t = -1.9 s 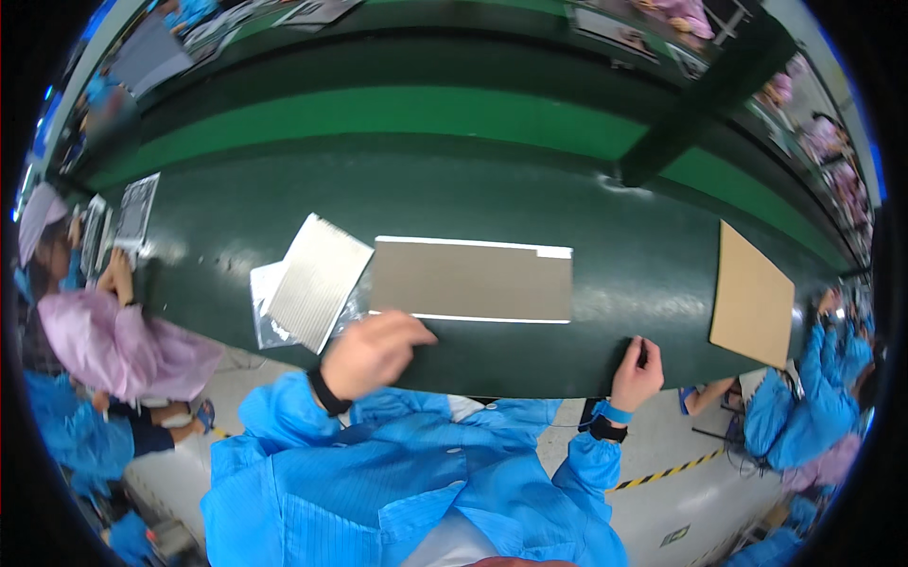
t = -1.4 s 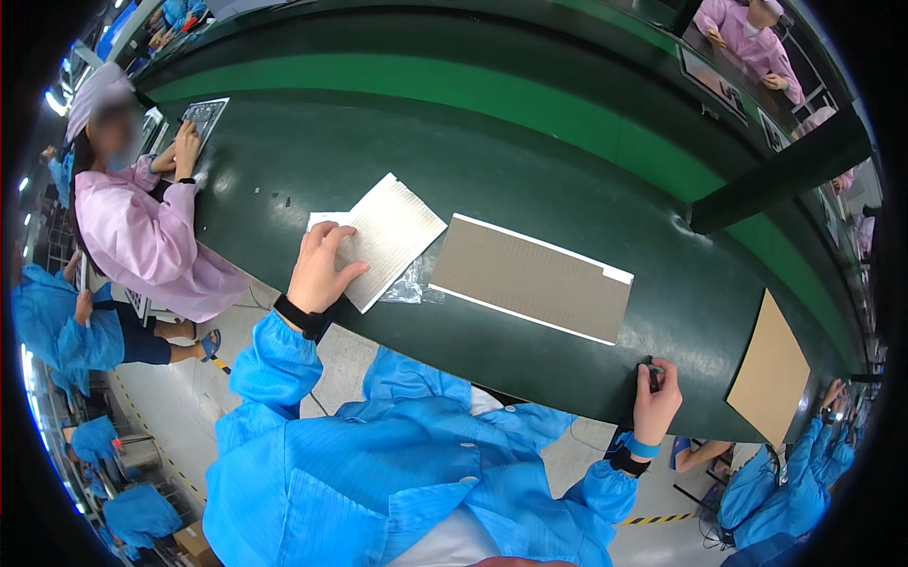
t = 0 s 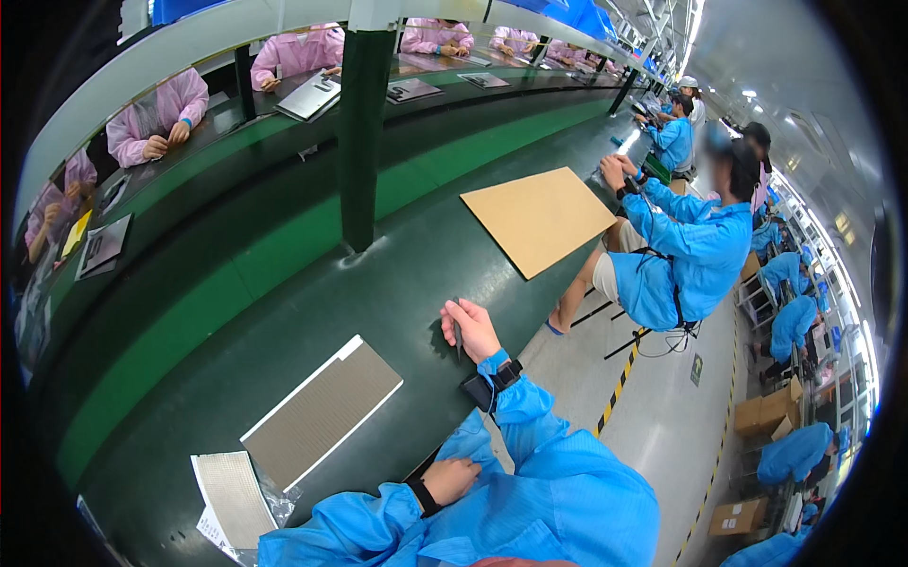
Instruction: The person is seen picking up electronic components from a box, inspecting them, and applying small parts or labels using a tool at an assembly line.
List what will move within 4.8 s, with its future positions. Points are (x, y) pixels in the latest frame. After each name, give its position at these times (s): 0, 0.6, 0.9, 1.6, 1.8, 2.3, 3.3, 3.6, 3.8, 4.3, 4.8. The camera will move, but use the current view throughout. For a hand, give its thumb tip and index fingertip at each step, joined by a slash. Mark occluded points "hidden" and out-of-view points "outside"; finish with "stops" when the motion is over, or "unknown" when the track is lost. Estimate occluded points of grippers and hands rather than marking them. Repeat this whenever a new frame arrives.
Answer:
black tweezers: (458, 335) (456, 336) (456, 336) (457, 334) (456, 331) (448, 328) (428, 316) (409, 289) (381, 260) (377, 256) (393, 258)
left hand: (476, 480)/(475, 473) (471, 482)/(476, 476) (472, 482)/(478, 475) (455, 420)/(458, 417) (434, 402)/(439, 402) (433, 403)/(432, 406) (440, 406)/(437, 408) stops
right hand: (449, 303)/(444, 314) (445, 304)/(441, 315) (446, 300)/(443, 311) (448, 304)/(443, 313) (447, 303)/(442, 314) (461, 297)/(447, 305) (450, 303)/(449, 303) (416, 257)/(417, 269) (397, 251)/(398, 257) (396, 266)/(397, 262) (406, 259)/(399, 251)

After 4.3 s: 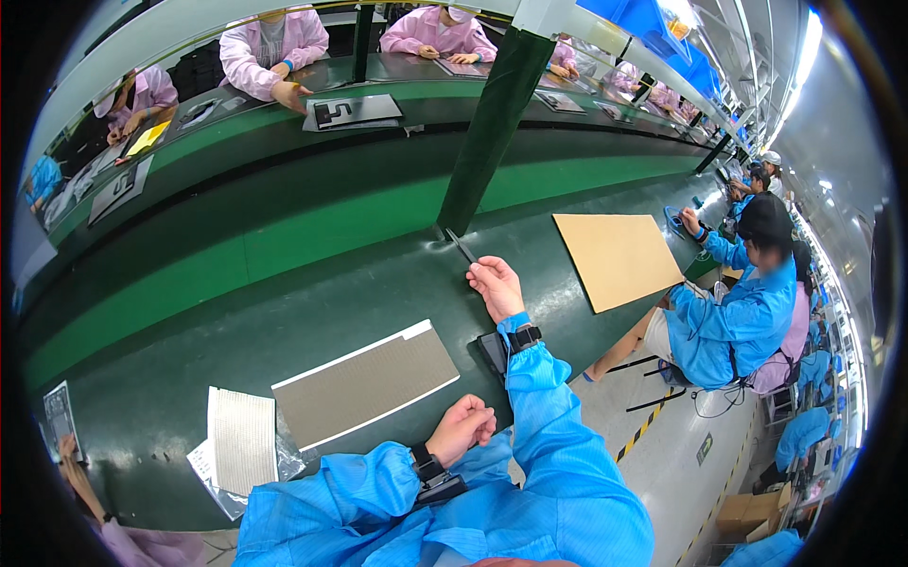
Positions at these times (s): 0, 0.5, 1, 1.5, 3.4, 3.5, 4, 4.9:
black tweezers: (463, 248) (479, 255) (473, 254) (479, 250) (486, 264) (482, 262) (486, 266) (498, 259)

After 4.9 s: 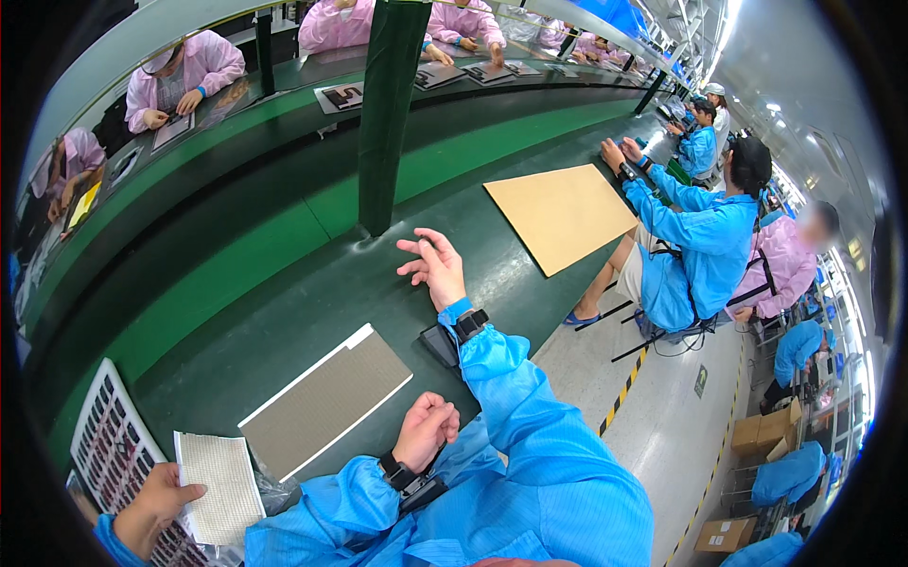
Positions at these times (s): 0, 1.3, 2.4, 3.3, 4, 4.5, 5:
black tweezers: (428, 244) hidden (466, 262) (453, 265) (450, 264) (394, 348) (412, 337)
clear plastic bag with white label and green sticker: (271, 495) (271, 495) (271, 495) (247, 486) (181, 375) (338, 336) (375, 364)
right hand: (422, 242)/(415, 233) (438, 230)/(433, 223) (472, 244)/(462, 242) (456, 251)/(447, 251) (450, 252)/(442, 255) (377, 371)/(356, 325) (394, 347)/(392, 340)

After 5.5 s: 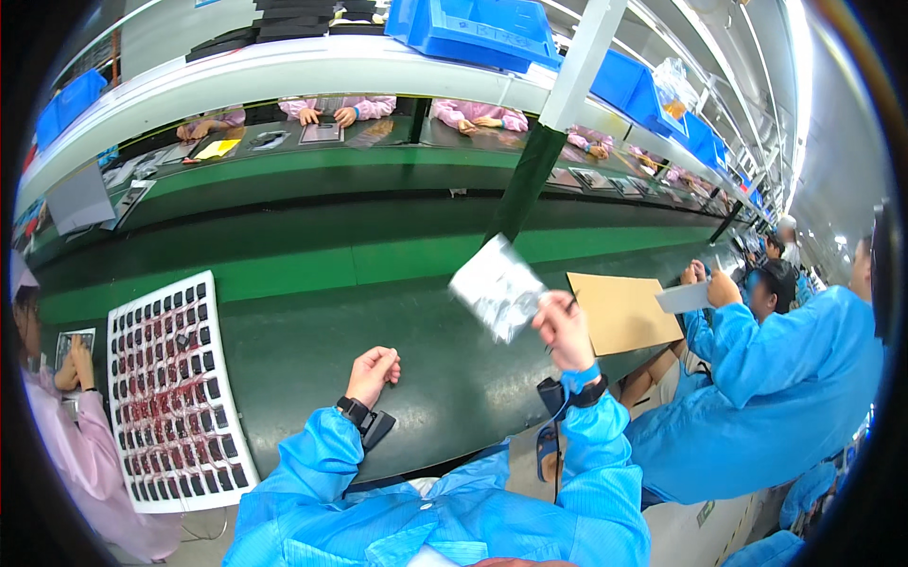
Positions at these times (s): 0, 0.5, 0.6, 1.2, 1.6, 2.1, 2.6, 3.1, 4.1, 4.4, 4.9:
black tweezers: (572, 302) (687, 232) (692, 185) (545, 65) (436, 312) (415, 339) (409, 341) stops
clear plastic bag with white label and green sticker: (499, 289) (716, 124) (698, 50) hidden hidden hidden hidden hidden hidden hidden hidden
left hand: (394, 352)/(398, 359) (398, 347)/(401, 355) (399, 347)/(402, 355) (402, 349)/(406, 355) (401, 347)/(406, 353) (408, 363)/(403, 354) (403, 369)/(399, 357) (403, 365)/(399, 359) (383, 353)/(386, 348) (381, 352)/(385, 349) (389, 356)/(389, 350)
right hand: (547, 304)/(544, 303) (676, 190)/(685, 181) (672, 141)/(682, 131) (522, 67)/(526, 71) (431, 293)/(433, 313) (404, 326)/(401, 341) (399, 330)/(397, 343) unknown

